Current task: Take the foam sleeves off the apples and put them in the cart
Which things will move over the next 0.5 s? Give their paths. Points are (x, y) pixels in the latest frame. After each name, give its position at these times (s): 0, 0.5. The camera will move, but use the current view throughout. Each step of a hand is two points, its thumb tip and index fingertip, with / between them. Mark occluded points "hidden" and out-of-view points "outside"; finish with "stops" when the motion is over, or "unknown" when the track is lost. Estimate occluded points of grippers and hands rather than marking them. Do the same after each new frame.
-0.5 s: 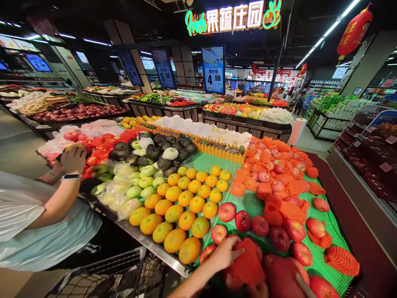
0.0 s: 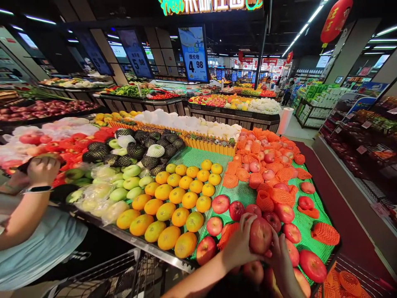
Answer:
red apple: (260, 235) (242, 209)
left hand: (268, 267)/(258, 217) (248, 222)/(235, 196)

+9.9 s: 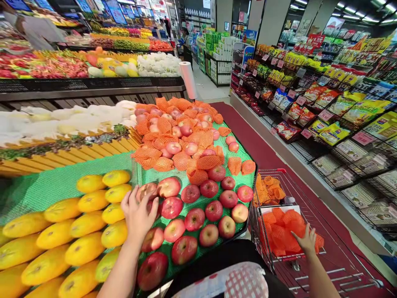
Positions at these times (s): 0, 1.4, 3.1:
orange foam net sleeve: (198, 176) (192, 170) (175, 217)
left hand: (157, 198)/(156, 191) (139, 221)/(145, 208) (154, 217)/(163, 223)
right hand: (290, 224)/(307, 224) (181, 176)/(184, 173) unknown

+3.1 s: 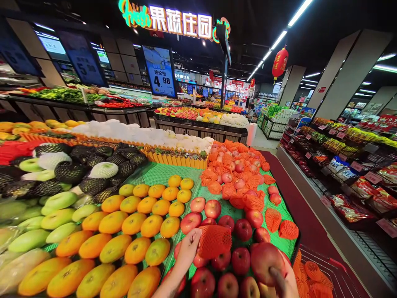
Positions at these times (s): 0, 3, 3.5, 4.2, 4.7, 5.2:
orange foam net sleeve: (215, 241) hidden outside hidden hidden hidden
left hand: (204, 229)/(202, 240) (230, 239)/(232, 220) (226, 237)/(231, 222) (219, 275)/(225, 247) (218, 278)/(223, 245) (203, 250)/(208, 243)

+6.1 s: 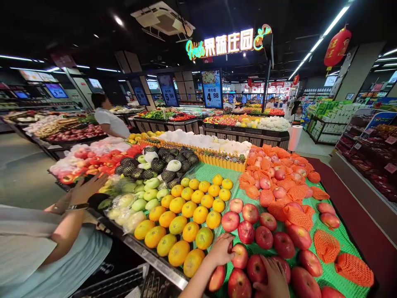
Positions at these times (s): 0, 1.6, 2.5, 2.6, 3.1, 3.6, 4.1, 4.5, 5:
right hand: (260, 287)/(258, 258) outside outside outside (306, 287)/(307, 270) (283, 255)/(282, 234) (298, 253)/(301, 243) outside/(310, 277) unknown

